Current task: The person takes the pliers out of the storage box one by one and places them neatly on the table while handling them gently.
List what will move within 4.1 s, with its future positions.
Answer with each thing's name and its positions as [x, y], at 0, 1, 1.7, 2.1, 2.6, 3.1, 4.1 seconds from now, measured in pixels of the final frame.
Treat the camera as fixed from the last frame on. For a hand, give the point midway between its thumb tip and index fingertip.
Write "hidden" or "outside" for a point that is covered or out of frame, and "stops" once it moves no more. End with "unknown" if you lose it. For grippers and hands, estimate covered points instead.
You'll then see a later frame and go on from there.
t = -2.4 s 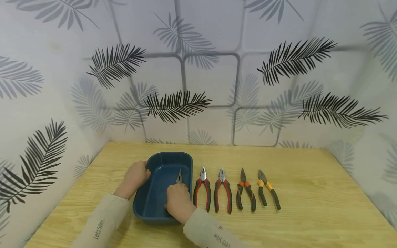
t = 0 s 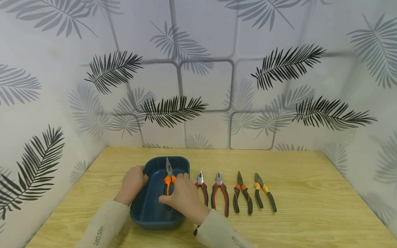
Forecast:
orange and black needle-nose pliers: [170, 179] [198, 171] [224, 171] [239, 173] [257, 175] [275, 175] [284, 184]
right hand: [171, 185] [197, 177] [220, 179] [234, 180] [251, 182] [267, 182] [278, 190]

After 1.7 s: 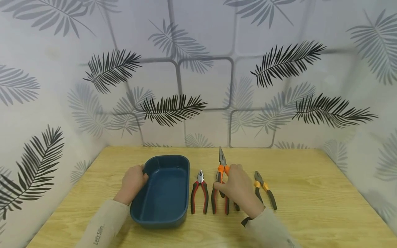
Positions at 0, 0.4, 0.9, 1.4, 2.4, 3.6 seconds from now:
orange and black needle-nose pliers: [223, 169] [239, 171] [257, 174] [275, 174] [284, 182] [282, 186]
right hand: [220, 178] [234, 179] [251, 180] [267, 180] [278, 189] [276, 192]

